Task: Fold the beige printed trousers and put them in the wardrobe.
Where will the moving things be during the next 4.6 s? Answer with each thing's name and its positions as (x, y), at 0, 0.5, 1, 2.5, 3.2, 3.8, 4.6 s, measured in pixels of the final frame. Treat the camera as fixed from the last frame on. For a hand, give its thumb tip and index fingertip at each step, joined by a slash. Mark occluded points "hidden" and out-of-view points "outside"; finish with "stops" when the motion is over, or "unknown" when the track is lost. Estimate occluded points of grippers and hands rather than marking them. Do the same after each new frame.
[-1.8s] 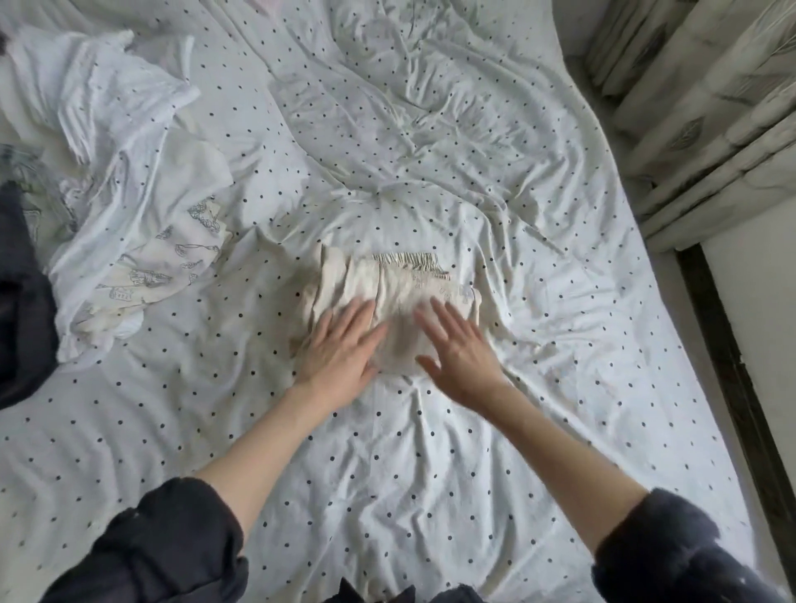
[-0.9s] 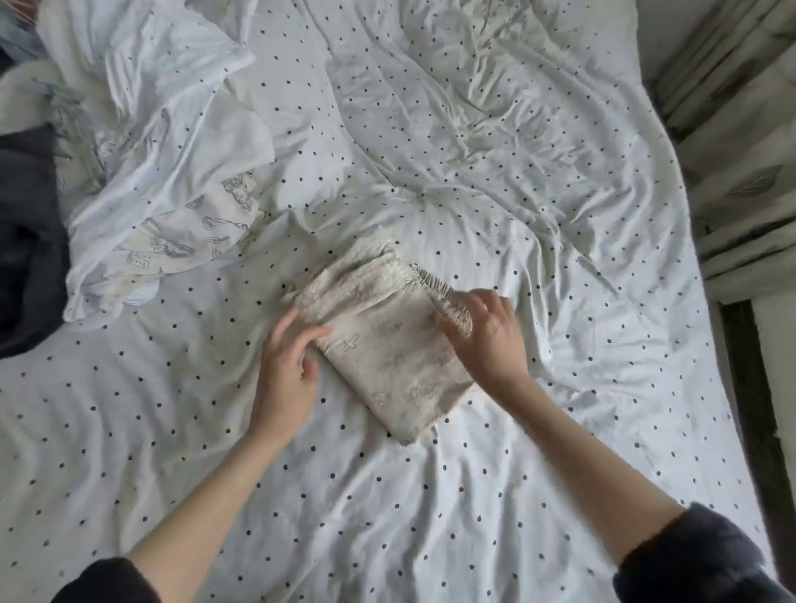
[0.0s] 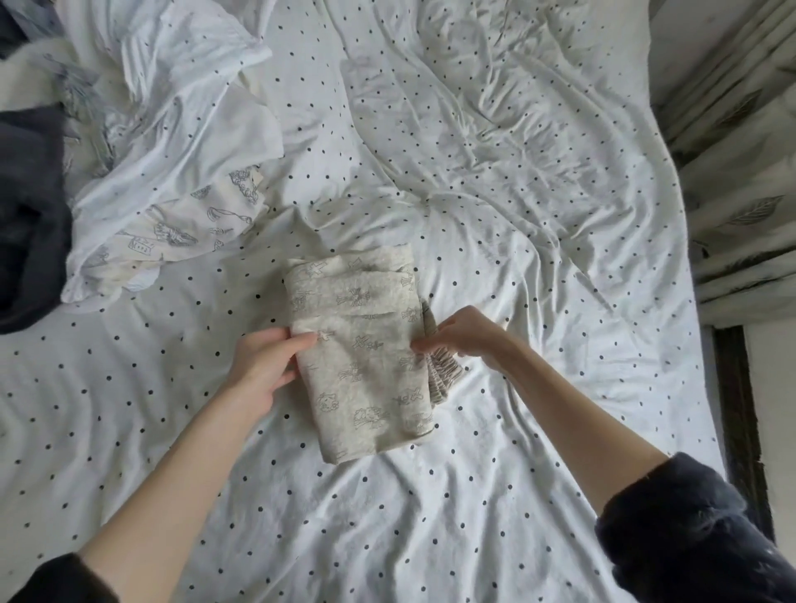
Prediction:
beige printed trousers: (363, 352) (436, 346) outside hidden hidden hidden hidden
left hand: (316, 338)/(314, 332) (375, 293)/(376, 280) outside unknown
right hand: (412, 353)/(445, 352) (511, 371)/(541, 379) unknown

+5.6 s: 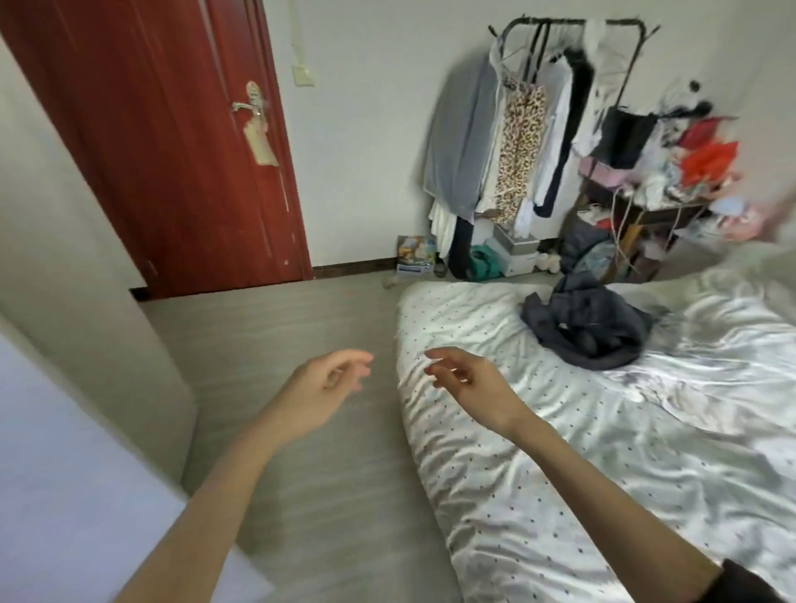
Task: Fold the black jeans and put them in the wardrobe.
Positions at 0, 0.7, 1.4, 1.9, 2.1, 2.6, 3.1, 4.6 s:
black jeans: (587, 323) (587, 323) (587, 323) (605, 301) (613, 302) (642, 283) (644, 288) (703, 374)
left hand: (358, 367)/(375, 361) (552, 309)/(561, 312) (553, 327)/(559, 321) (608, 284)/(597, 285) (640, 291)/(641, 283) (708, 315)/(718, 322) (653, 314)/(665, 309) (679, 443)/(724, 431)
right hand: (433, 369)/(423, 357) (623, 329)/(617, 324) (594, 333)/(598, 309) (620, 317)/(623, 318) (654, 322)/(649, 326) (738, 304)/(720, 322) (747, 325)/(733, 334) (789, 499)/(791, 500)

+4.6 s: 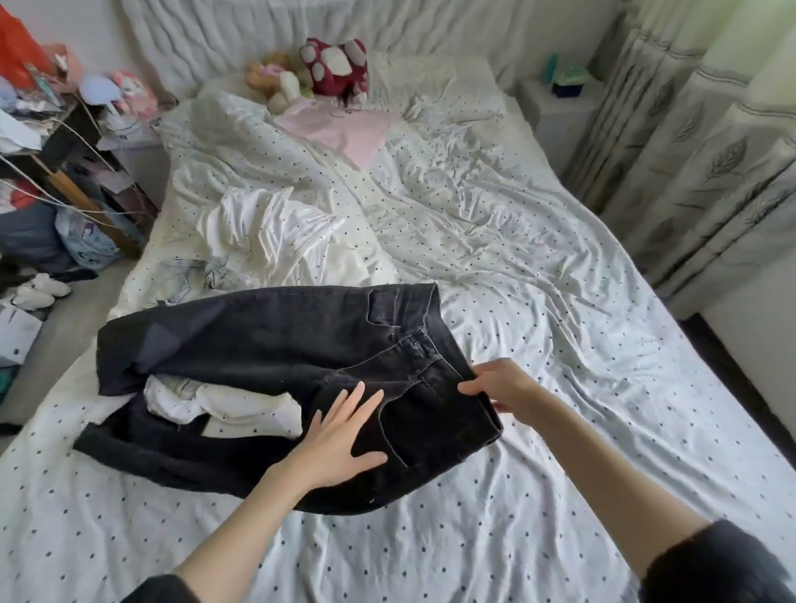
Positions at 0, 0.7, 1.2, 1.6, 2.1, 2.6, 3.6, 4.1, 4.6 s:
black jeans: (311, 367) (534, 374) (515, 379) (527, 383) (563, 344) (553, 351) (459, 370) (367, 360) (355, 334)
left hand: (384, 449)/(380, 385) (665, 420)/(657, 380) (594, 357)/(594, 341) (508, 317)/(499, 308) (543, 261)/(538, 261) (551, 308)/(542, 290) (285, 365)/(275, 336) (212, 357)/(203, 353) (185, 277)/(177, 281)
right hand: (462, 391)/(464, 392) (739, 379)/(737, 372) (686, 375)/(679, 392) (622, 332)/(618, 338) (641, 309)/(655, 309) (638, 318)/(643, 309) (392, 337)/(391, 314) (272, 338)/(277, 310) (265, 267)/(269, 267)

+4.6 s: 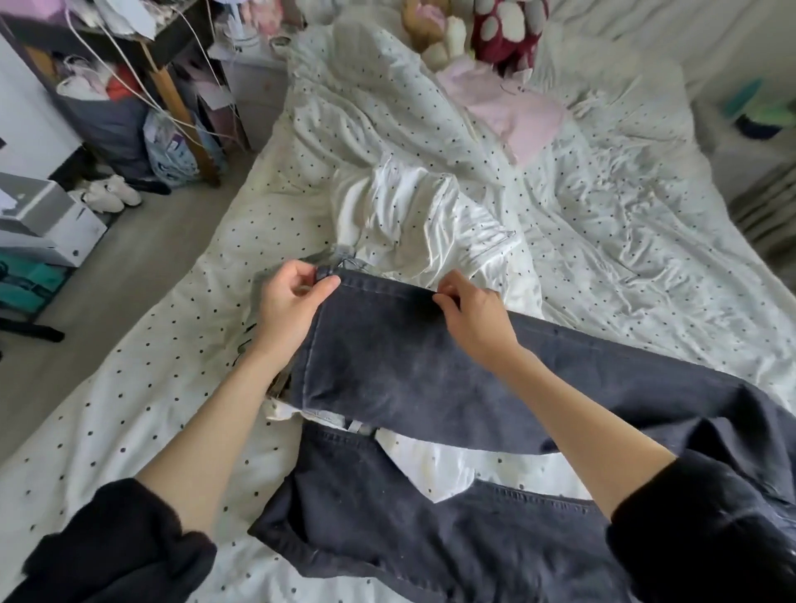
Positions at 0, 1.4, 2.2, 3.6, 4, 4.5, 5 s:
black jeans: (547, 429) (608, 518) (591, 543) outside (789, 462) (706, 419) (718, 419)
left hand: (336, 278)/(324, 280) (278, 493)/(271, 479) outside (551, 562)/(556, 569) (567, 318)/(538, 310) (635, 348)/(626, 325) (682, 350)/(674, 336)
right hand: (442, 291)/(443, 290) (473, 600)/(464, 536) outside outside outside (747, 403)/(731, 381) (737, 371)/(732, 355)

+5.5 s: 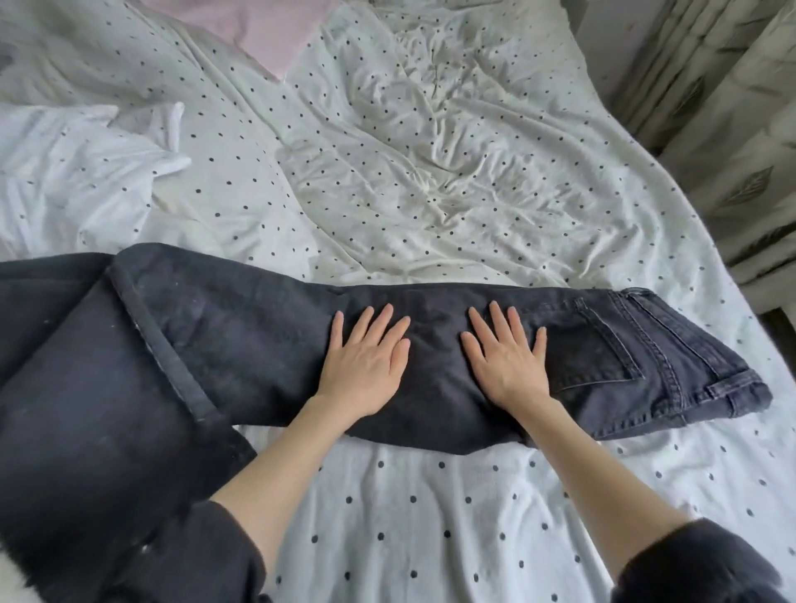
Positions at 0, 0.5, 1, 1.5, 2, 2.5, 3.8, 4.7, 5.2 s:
black jeans: (342, 361) (342, 361) (461, 401) (524, 591) (451, 531) (421, 498) (268, 435) (66, 472) (261, 345)
left hand: (401, 340)/(404, 310) (497, 438)/(497, 362) (481, 473)/(529, 416) outside (458, 599)/(480, 529) (390, 458)/(412, 406) outside/(127, 524) outside outside
right hand: (465, 333)/(472, 306) (683, 394)/(685, 426) (791, 471)/outside outside outside (596, 474)/(603, 472) (180, 369)/(178, 387) outside (52, 348)/(62, 290)

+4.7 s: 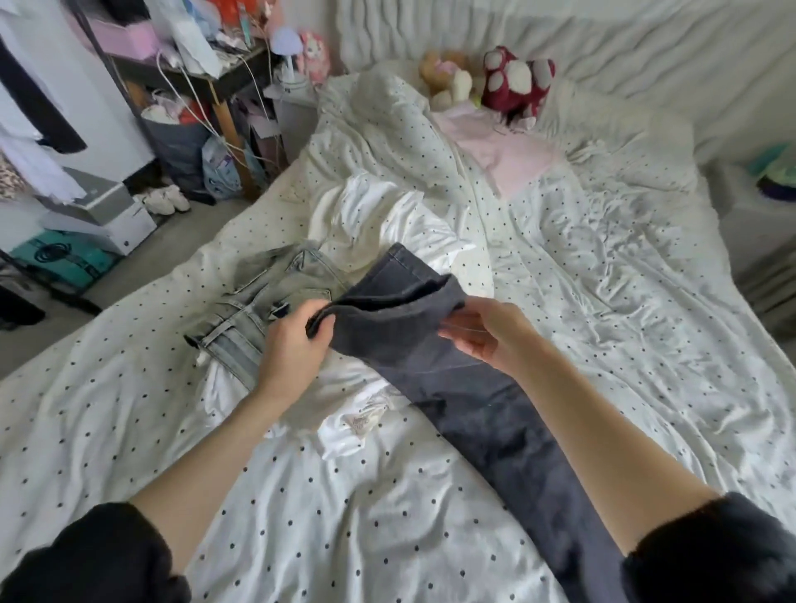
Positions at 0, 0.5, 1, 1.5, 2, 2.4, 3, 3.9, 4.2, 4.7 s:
black jeans: (491, 416) (503, 381) (504, 386) (619, 498) (613, 503) (620, 519) (743, 599) outside outside (670, 580)
left hand: (327, 316)/(330, 306) (330, 295)/(325, 291) (344, 299)/(341, 288) (486, 411)/(514, 403) (445, 411)/(440, 375) (428, 374)/(424, 361) (567, 404)/(581, 393) (510, 498)/(565, 471) (511, 522)/(566, 503) (497, 494)/(527, 491)
right hand: (454, 302)/(449, 309) (390, 332)/(401, 299) (396, 346)/(411, 313) (575, 386)/(548, 385) (488, 402)/(498, 373) (497, 441)/(506, 409) (590, 446)/(567, 434) (659, 516)/(648, 495) (684, 543)/(695, 539) (606, 391)/(605, 397)

